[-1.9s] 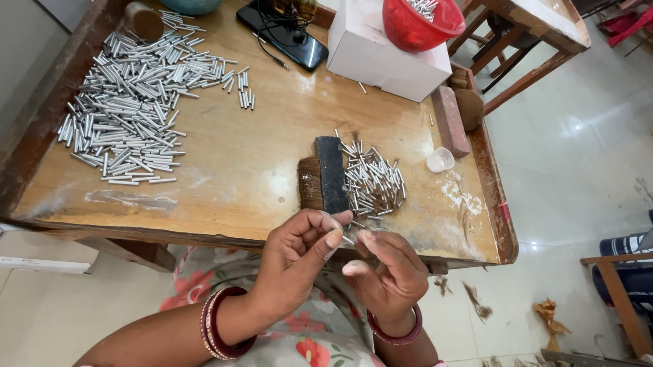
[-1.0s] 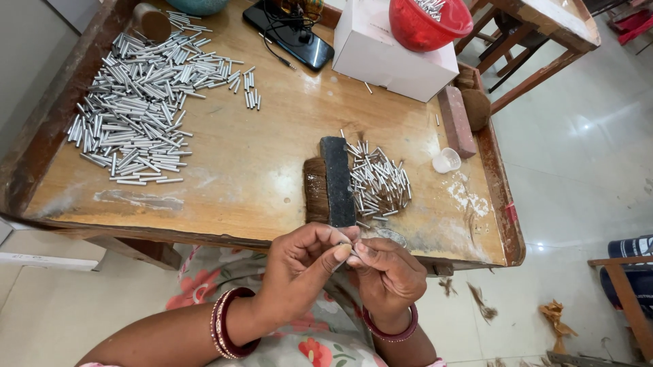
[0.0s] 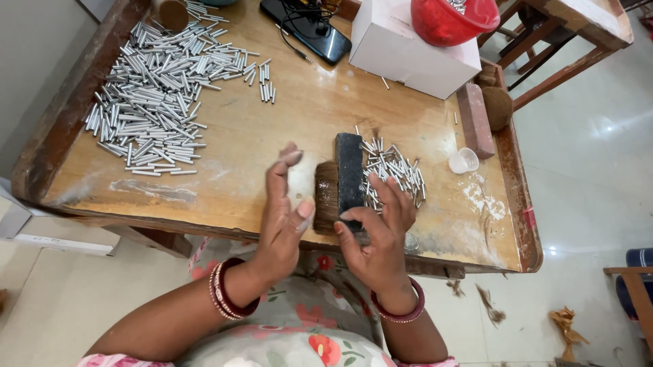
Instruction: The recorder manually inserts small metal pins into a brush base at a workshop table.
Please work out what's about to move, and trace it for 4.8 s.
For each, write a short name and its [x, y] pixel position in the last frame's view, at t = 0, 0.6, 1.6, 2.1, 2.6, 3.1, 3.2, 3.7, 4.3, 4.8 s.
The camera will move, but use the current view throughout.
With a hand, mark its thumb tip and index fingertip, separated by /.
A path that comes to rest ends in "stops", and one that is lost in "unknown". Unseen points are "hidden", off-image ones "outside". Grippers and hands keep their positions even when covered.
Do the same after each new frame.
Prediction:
small silver metal tube: hidden hidden hidden hidden [369, 220] [373, 237] [371, 238] [376, 246] [372, 250] hidden
small tuft of brown bristles: hidden hidden [351, 236] [376, 233] [380, 233] [383, 243] [381, 245] hidden hidden hidden
left hand: [312, 204]/[303, 155] [323, 225]/[320, 212] [346, 230]/[338, 238] [197, 107]/[195, 105] [366, 224]/[367, 217] [360, 226]/[362, 228] [357, 227]/[361, 226] [361, 243]/[364, 239] [359, 247]/[366, 242] [334, 238]/[337, 165]
right hand: [338, 224]/[348, 218] [333, 218]/[336, 213] [350, 233]/[358, 229] [386, 234]/[389, 231] [385, 243]/[380, 238] [388, 248]/[392, 242] [386, 247]/[395, 243] [377, 253]/[394, 249] [378, 247]/[385, 247] [374, 219]/[386, 201]

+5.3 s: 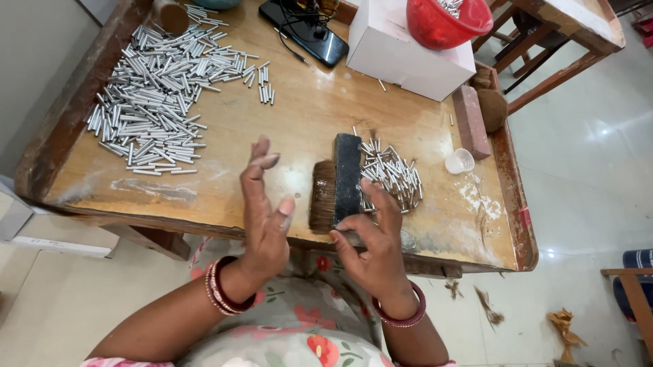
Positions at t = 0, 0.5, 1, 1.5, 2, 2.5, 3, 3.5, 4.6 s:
small silver metal tube: hidden hidden hidden hidden hidden hidden hidden [369, 234] [370, 250]
small tuft of brown bristles: hidden hidden [343, 235] [349, 239] [347, 239] [373, 232] [369, 236] [378, 241] hidden
left hand: [292, 202]/[275, 156] [316, 231]/[316, 214] [335, 230]/[326, 221] [340, 236]/[336, 241] [344, 241]/[335, 250] [208, 88]/[211, 85] [343, 198]/[348, 192] [356, 224]/[357, 227] [356, 245]/[358, 245]
right hand: [337, 231]/[345, 226] [327, 222]/[330, 217] [354, 235]/[359, 231] [365, 242]/[361, 242] [344, 245]/[351, 239] [384, 235]/[386, 232] [375, 240]/[374, 236] [384, 247]/[385, 240] [375, 253]/[386, 247]

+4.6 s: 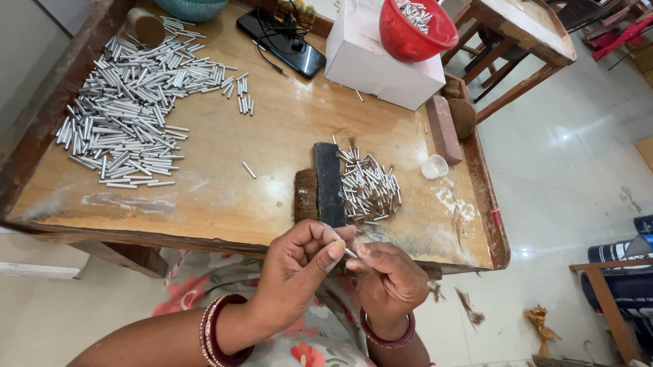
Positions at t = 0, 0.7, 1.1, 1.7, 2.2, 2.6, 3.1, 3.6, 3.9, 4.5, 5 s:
small tuft of brown bristles: hidden hidden hidden hidden hidden hidden [336, 240] [304, 224] [328, 245] [351, 243] [351, 244]
left hand: [335, 248]/[338, 248] [336, 250]/[337, 252] [330, 246]/[332, 251] [330, 235]/[310, 176] [279, 212]/[268, 179] [297, 235]/[294, 224] [329, 240]/[319, 244] [303, 231]/[304, 238] [326, 250]/[316, 257] [179, 95]/[178, 96] [249, 134]/[259, 130]
right hand: [355, 255]/[366, 249] [348, 253]/[355, 254] [341, 251]/[353, 252] [336, 237]/[342, 224] [306, 232]/[307, 228] [308, 229]/[311, 224] [339, 248]/[346, 241] [365, 245]/[362, 242] [326, 261]/[333, 242] [361, 246]/[363, 241] [358, 244]/[362, 239]

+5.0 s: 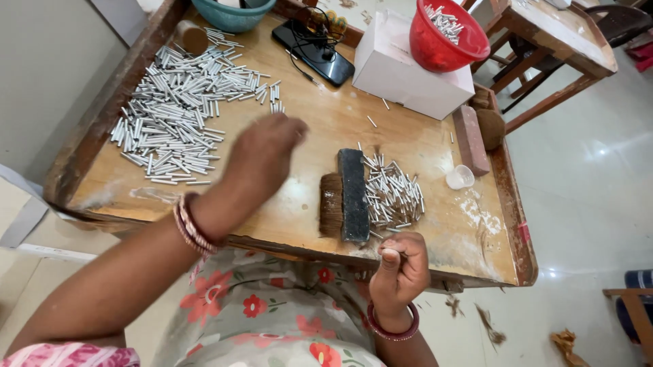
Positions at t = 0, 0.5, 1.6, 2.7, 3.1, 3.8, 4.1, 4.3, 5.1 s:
small silver metal tube: hidden [381, 242] [384, 259] hidden hidden hidden hidden hidden hidden
left hand: [292, 137]/[301, 134] [370, 231]/[372, 235] [370, 253]/[371, 253] [350, 228]/[343, 177] [364, 235]/[346, 173] [327, 237]/[330, 210] [333, 239]/[330, 229] [328, 237]/[329, 226] [347, 225]/[349, 233]
right hand: [389, 249]/[392, 245] [398, 254]/[395, 249] [381, 262]/[395, 256] [409, 215]/[415, 207] [363, 233]/[367, 227] [340, 230]/[342, 228] [344, 231]/[345, 228] [365, 235]/[369, 232] [388, 248]/[391, 238]

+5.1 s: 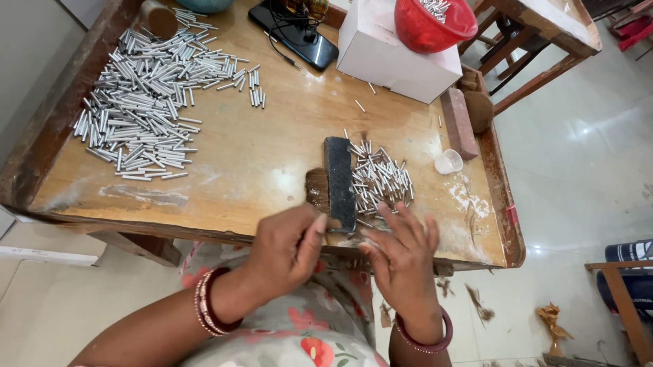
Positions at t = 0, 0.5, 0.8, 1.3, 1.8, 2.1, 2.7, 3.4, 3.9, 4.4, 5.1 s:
small silver metal tube: hidden hidden hidden [333, 171] [366, 240] [369, 247] [369, 251] [362, 254] [362, 255] [358, 255] hidden
small tuft of brown bristles: [333, 223] [348, 245] [371, 242] [365, 243] [374, 246] hidden hidden hidden hidden hidden hidden
left hand: [322, 220]/[325, 228] [345, 247]/[336, 255] [221, 100]/[226, 93] [320, 172]/[329, 164] [354, 230]/[356, 231] [357, 245]/[361, 241] [354, 247]/[356, 245] [351, 255]/[357, 252] [350, 250]/[357, 251] [349, 253]/[352, 255] [339, 232]/[324, 176]
right hand: [368, 240]/[371, 229] [350, 246]/[353, 246] [378, 249]/[379, 244] [374, 247]/[374, 241] [380, 252]/[383, 245] [366, 252]/[380, 247] [367, 256]/[382, 247] [360, 256]/[373, 253] [362, 259]/[375, 258] [354, 257]/[367, 259] [345, 233]/[351, 225]

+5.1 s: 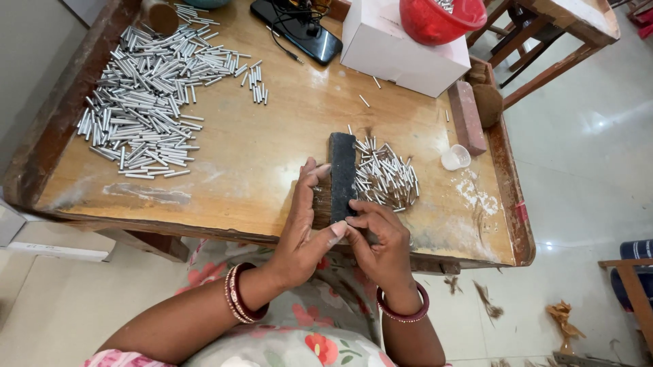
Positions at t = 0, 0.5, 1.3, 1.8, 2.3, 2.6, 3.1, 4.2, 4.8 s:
small tuft of brown bristles: hidden hidden [346, 233] [335, 224] [350, 240] [373, 238] [374, 237] [376, 245] hidden
left hand: [339, 226]/[324, 169] [305, 227]/[306, 199] [342, 232]/[330, 238] [324, 224]/[322, 229] [347, 244]/[338, 249] [227, 94]/[228, 86] [209, 75]/[205, 66] [352, 225]/[356, 226] [353, 236]/[357, 234]
right hand: [347, 228]/[353, 220] [321, 220]/[323, 220] [350, 239]/[355, 236] [367, 238]/[370, 225] [351, 245]/[356, 241] [382, 241]/[384, 237] [381, 239]/[383, 235] [378, 243]/[386, 239] [372, 248]/[385, 244]

